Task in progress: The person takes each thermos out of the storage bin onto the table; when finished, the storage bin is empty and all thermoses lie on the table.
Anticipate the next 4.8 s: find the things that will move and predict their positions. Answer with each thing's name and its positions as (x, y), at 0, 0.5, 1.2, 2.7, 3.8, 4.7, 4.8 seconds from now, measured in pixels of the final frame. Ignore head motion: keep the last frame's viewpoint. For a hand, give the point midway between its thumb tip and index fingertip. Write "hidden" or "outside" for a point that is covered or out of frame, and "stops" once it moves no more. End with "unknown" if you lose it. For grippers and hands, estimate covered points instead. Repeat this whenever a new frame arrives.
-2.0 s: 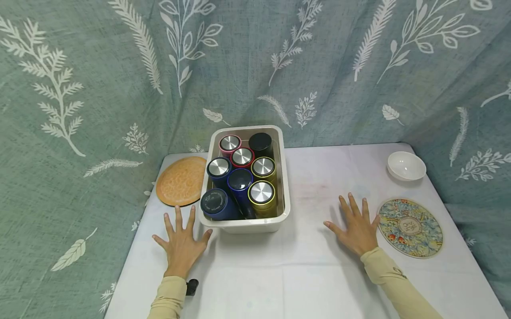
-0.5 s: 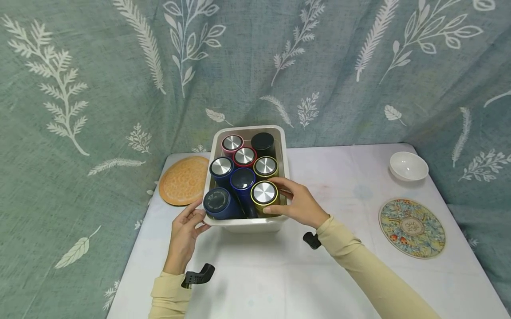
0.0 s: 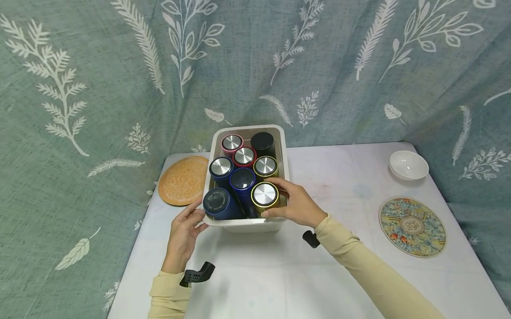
gold thermos: (266, 198) (266, 200) (268, 195) (314, 176) (354, 176) (371, 172) (372, 172)
right hand: (255, 198) (254, 202) (255, 193) (312, 164) (351, 159) (373, 153) (374, 153)

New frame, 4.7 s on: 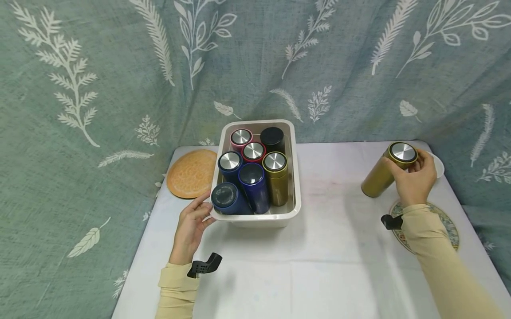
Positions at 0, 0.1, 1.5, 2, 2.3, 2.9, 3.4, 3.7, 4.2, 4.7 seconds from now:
right hand: (388, 152) (388, 152) (393, 141) (346, 148) (309, 167) (280, 166) (270, 164) (268, 164) (262, 167) (262, 168)

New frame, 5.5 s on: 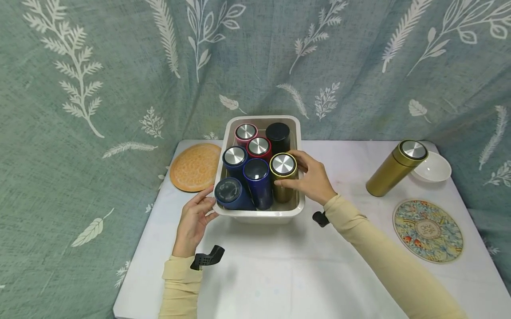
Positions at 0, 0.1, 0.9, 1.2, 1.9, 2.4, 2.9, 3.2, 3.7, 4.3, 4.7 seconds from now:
gold thermos: (283, 177) (284, 176) (287, 163) (294, 158) (326, 148) (342, 157) (351, 166) (354, 166) stops
right hand: (271, 168) (271, 167) (277, 153) (287, 147) (330, 133) (343, 141) (345, 150) (348, 153) (351, 154) (355, 152) (354, 151)

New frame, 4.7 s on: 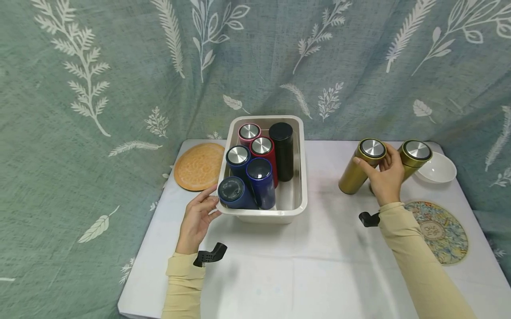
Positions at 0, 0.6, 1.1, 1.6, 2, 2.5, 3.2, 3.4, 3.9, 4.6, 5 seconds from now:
right hand: (357, 151) (361, 151) (366, 149) (363, 149) (350, 151) (325, 156) (270, 181) (257, 188) (238, 194) (224, 194) (221, 191)

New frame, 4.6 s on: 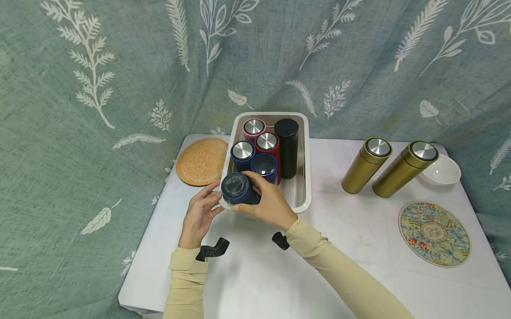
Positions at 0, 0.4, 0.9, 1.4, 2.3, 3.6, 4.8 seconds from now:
matte navy blue thermos: (240, 190) (239, 189) (240, 189) (241, 189) (243, 184) (262, 178) (335, 152)
right hand: (228, 190) (225, 187) (226, 189) (224, 189) (227, 181) (250, 175) (330, 135)

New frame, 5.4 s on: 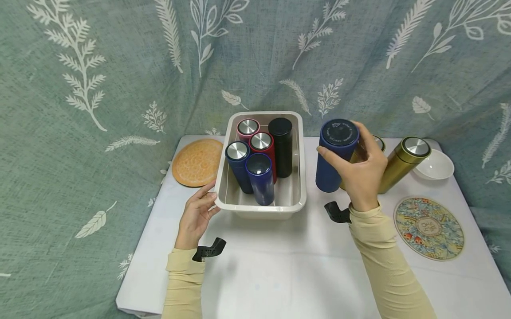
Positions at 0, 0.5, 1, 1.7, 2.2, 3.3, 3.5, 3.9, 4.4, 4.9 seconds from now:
matte navy blue thermos: (335, 156) (328, 164) stops
right hand: (322, 136) (317, 145) (316, 149) (318, 149) (317, 147) (320, 145) (322, 145) (325, 145) (321, 144) (297, 157)

